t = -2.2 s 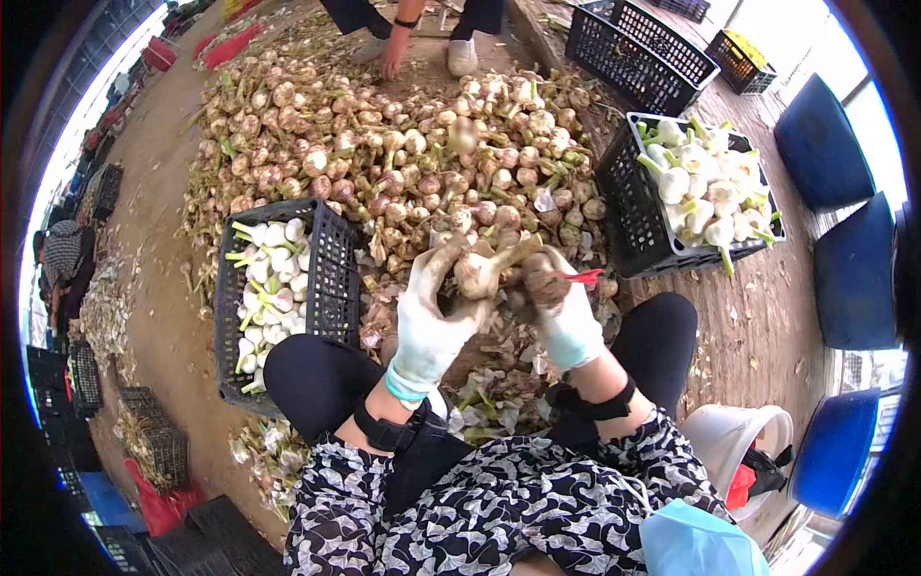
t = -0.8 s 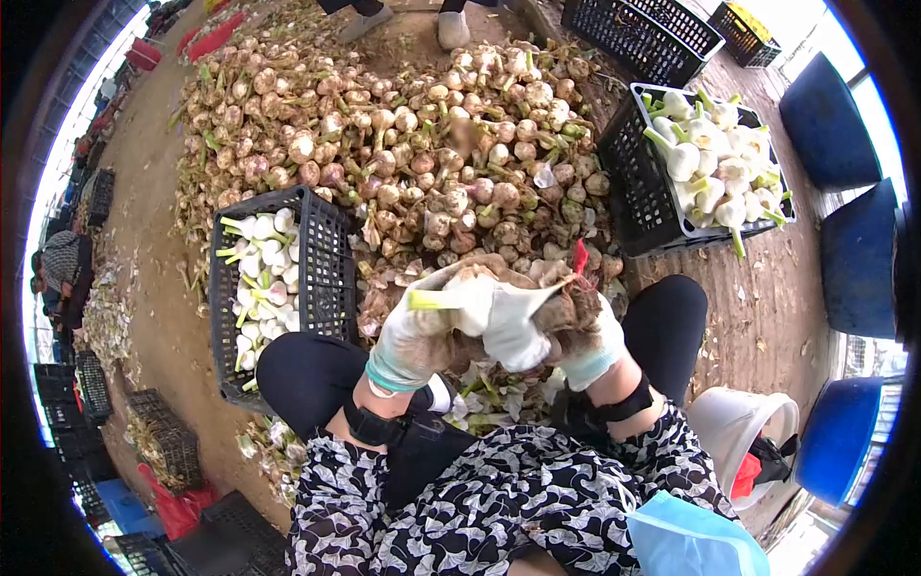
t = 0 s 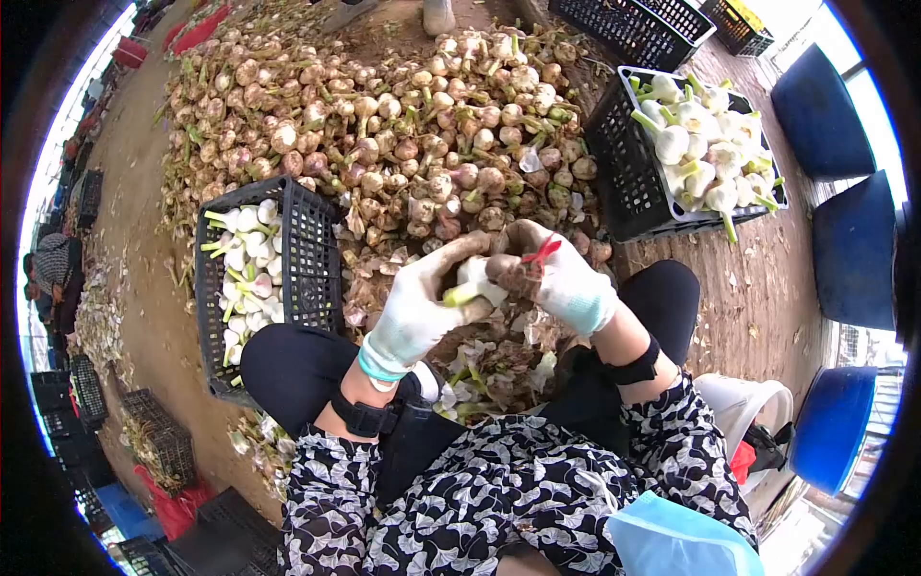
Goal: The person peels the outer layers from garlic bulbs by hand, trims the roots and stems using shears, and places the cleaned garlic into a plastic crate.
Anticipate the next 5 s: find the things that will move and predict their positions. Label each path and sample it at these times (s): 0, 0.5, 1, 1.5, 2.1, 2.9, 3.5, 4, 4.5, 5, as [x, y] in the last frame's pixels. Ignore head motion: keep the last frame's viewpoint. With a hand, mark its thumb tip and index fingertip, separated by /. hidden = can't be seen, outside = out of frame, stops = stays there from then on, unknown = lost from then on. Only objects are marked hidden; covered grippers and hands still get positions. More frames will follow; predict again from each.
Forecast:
red-handled shears: [543, 252] [519, 284] [536, 244] [509, 213] [525, 184] [526, 228] [533, 256] [557, 230] [541, 245] [544, 247]
garlic bulb: [476, 279] [471, 274] [431, 274] hidden hidden hidden hidden hidden hidden hidden
garlic bulb: hidden hidden hidden hidden [464, 211] [452, 236] [447, 250] [450, 269] [481, 282] [487, 276]
left hand: [490, 305]/[483, 243] [477, 303]/[470, 245] [400, 249]/[420, 208] [255, 242]/[215, 222] [387, 226]/[416, 221] [467, 257]/[433, 200] [443, 247]/[450, 220] [463, 297]/[466, 237] [489, 307]/[481, 251] [487, 296]/[479, 241]
right hand: [498, 262]/[503, 258] [510, 278]/[515, 263] [531, 258]/[525, 240] [519, 219]/[516, 204] [493, 183]/[470, 183] [497, 240]/[485, 218] [500, 259]/[489, 250] [545, 241]/[532, 231] [512, 255]/[516, 245] [529, 257]/[526, 241]

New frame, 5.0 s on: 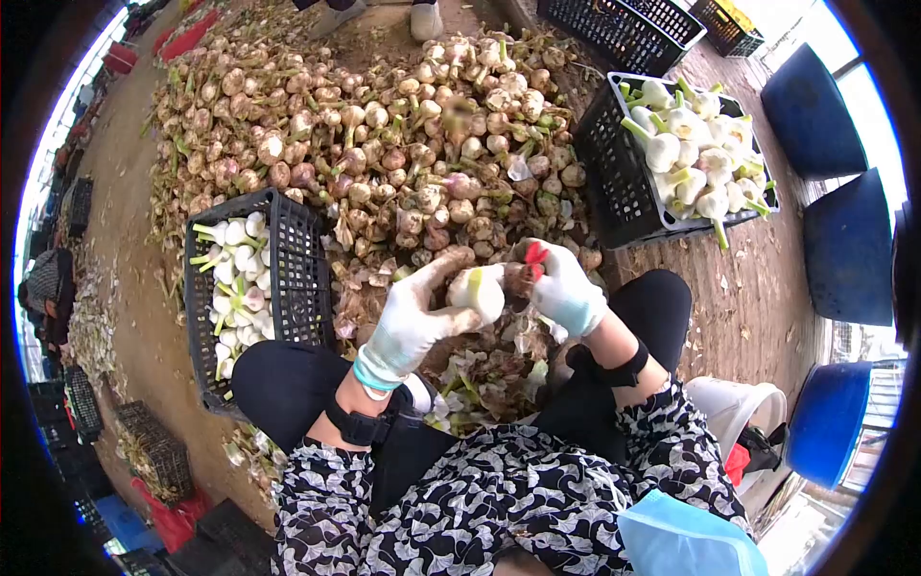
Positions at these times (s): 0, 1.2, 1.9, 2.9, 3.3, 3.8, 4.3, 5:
red-handled shears: [534, 261] [485, 306] [759, 159] [551, 266] [575, 259] [546, 268] [540, 275] [590, 234]
garlic bulb: [476, 294] [425, 302] hidden hidden hidden hidden hidden hidden
garlic bulb: hidden hidden hidden [482, 273] [474, 268] [465, 279] [461, 274] [463, 289]
left hand: [477, 316]/[468, 258] [399, 272]/[428, 241] [416, 257]/[418, 239] [454, 262]/[480, 254] [493, 299]/[457, 233] [486, 313]/[454, 242] [445, 259]/[460, 245] [486, 309]/[473, 253]
right hand: [518, 272]/[516, 255] [437, 322]/[428, 279] [732, 146]/[743, 149] [529, 275]/[520, 252] [518, 252]/[511, 246] [499, 275]/[496, 253] [517, 293]/[499, 262] [565, 251]/[550, 232]

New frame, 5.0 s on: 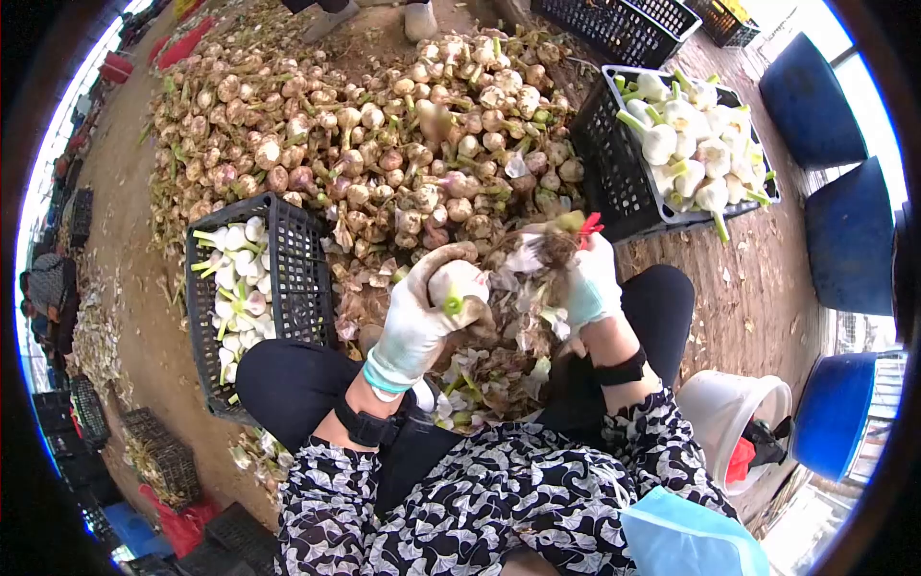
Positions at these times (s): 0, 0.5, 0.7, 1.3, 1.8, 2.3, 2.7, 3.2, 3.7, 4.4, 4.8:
red-handled shears: [587, 229] [538, 263] [566, 254] [547, 271] [518, 303] [510, 286] [511, 270] [477, 308] [511, 244] [525, 269] [484, 275]
garlic bulb: [458, 288] [470, 292] [462, 284] [471, 285] [471, 285] [462, 270] [435, 294] [377, 268] [427, 270] [443, 278] [388, 260]
left hand: [481, 308]/[468, 252] [487, 317]/[480, 263] [478, 309]/[460, 250] [491, 307]/[464, 250] [487, 305]/[459, 247] [459, 279]/[458, 235] [409, 251]/[425, 246] [348, 238]/[367, 225] [401, 244]/[430, 241] [414, 249]/[446, 262] [348, 238]/[386, 242]
right hand: [562, 248]/[546, 229] [488, 275]/[494, 275] [517, 269]/[517, 262] [516, 289]/[501, 269] [511, 293]/[510, 278] [479, 281]/[491, 260] [468, 266]/[465, 250] [438, 308]/[445, 282] [459, 272]/[452, 262] [469, 262]/[476, 252] [477, 284]/[475, 274]

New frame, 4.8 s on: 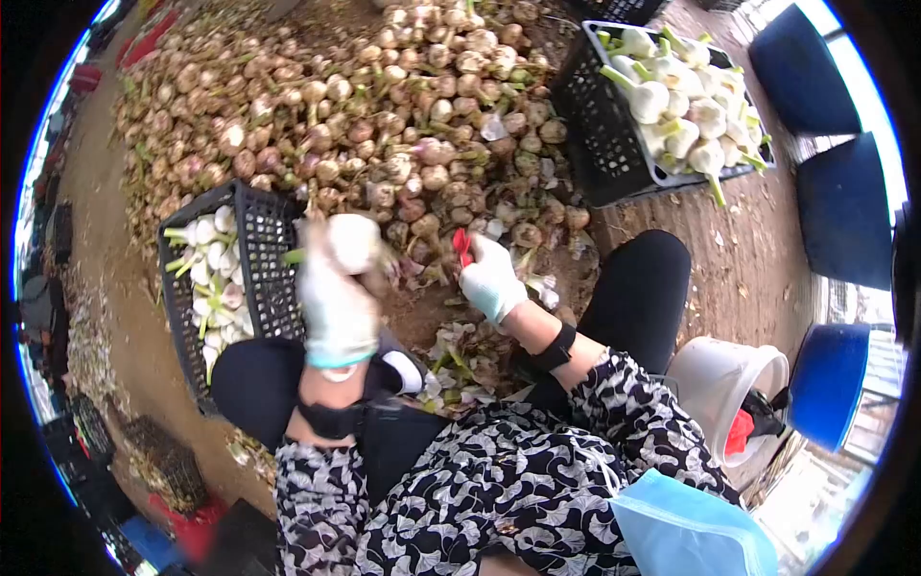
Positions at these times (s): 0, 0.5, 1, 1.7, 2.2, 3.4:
red-handled shears: [462, 248] [477, 260] [497, 275] [516, 245] [512, 257] [537, 221]
garlic bulb: hidden hidden [450, 250] [434, 263] [439, 259] [447, 280]
left hand: [307, 222]/[350, 223] [205, 260]/[231, 239] [388, 241]/[429, 241] [460, 297]/[407, 217] [460, 295]/[411, 212] [462, 307]/[441, 226]
right hand: [456, 259]/[452, 247] [527, 246]/[526, 224] [446, 275]/[474, 234] [459, 240]/[465, 215] [492, 256]/[486, 224] [537, 242]/[526, 245]

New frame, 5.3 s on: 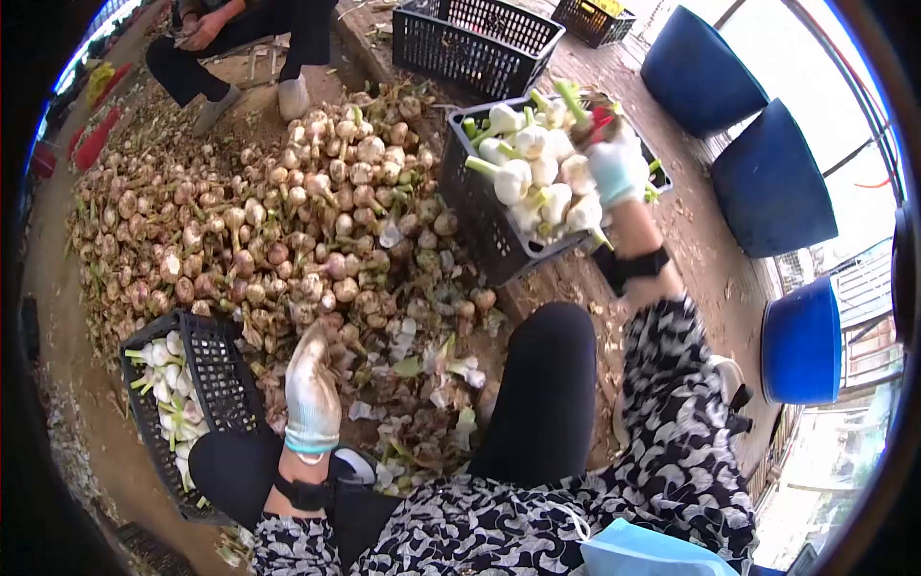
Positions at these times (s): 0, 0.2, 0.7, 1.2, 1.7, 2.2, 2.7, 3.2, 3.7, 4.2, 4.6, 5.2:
red-handled shears: [599, 120] [638, 89] [634, 65] [433, 325] [381, 344] [410, 322] [396, 333] [384, 347] [412, 338] [424, 324] [415, 353] [399, 358]
garlic bulb: [591, 138] [627, 109] hidden hidden hidden hidden hidden hidden hidden hidden hidden hidden
garlic bulb: hidden hidden hidden hidden [358, 324] [318, 338] [315, 356] [330, 356] [326, 362] [338, 368] [347, 363] [302, 373]
left hand: [312, 339]/[323, 320] [321, 346]/[331, 332] [323, 328]/[330, 319] [303, 325]/[311, 310] [319, 334]/[330, 322] [314, 352]/[312, 315] [349, 387]/[295, 326] [296, 343]/[331, 341] [339, 385]/[334, 335] [365, 393]/[333, 329] [364, 386]/[341, 335] [277, 345]/[291, 315]
right hand: [592, 125]/[593, 112] [618, 95]/[628, 94] [628, 78]/[624, 75] [452, 330]/[449, 315] [377, 331]/[342, 296] [358, 319]/[351, 317] [355, 358]/[340, 323] [370, 352]/[362, 332] [392, 353]/[372, 349] [386, 342]/[394, 343] [387, 353]/[384, 340] [403, 352]/[402, 351]

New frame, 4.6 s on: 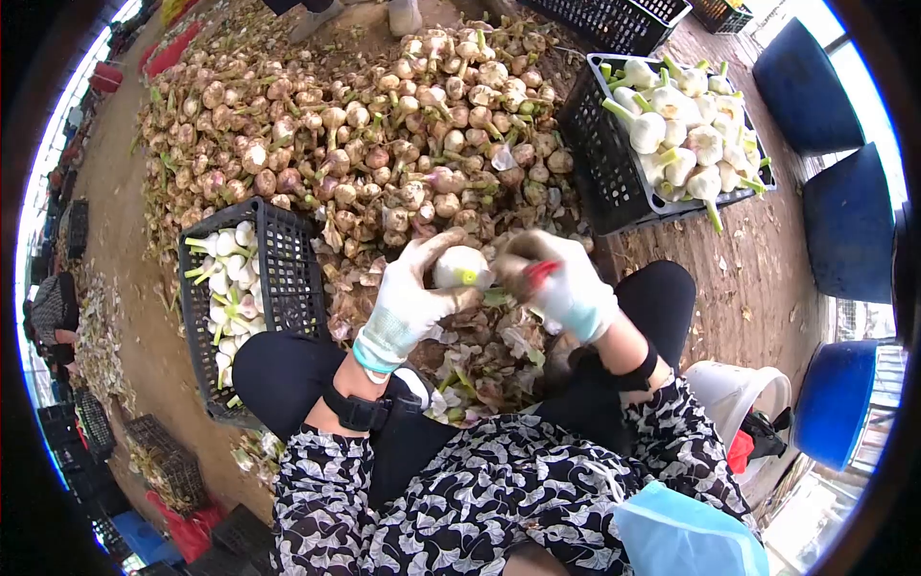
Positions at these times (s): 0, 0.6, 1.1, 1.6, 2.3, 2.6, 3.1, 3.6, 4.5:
red-handled shears: [538, 274] [501, 281] [507, 272] [492, 297] [444, 374] [550, 268] [544, 258] [509, 281] [521, 301]
garlic bulb: [460, 271] [410, 271] [374, 259] [361, 284] hidden hidden hidden hidden hidden
garlic bulb: [581, 245] [581, 245] [581, 245] [536, 250] [425, 265] [425, 246] [464, 259] [441, 262] [455, 283]
left hand: [475, 298]/[460, 240] [389, 236]/[411, 207] [345, 227]/[382, 219] [323, 266]/[353, 256] [388, 326]/[416, 284] [375, 284]/[419, 254] [496, 307]/[461, 226] [409, 239]/[459, 239] [485, 308]/[467, 242]
right hand: [509, 268]/[508, 253] [508, 276]/[505, 274] [527, 283]/[531, 270] [550, 241]/[565, 231] [449, 323]/[408, 270] [487, 260]/[467, 268] [500, 251]/[507, 234] [512, 272]/[506, 247] [536, 289]/[527, 283]

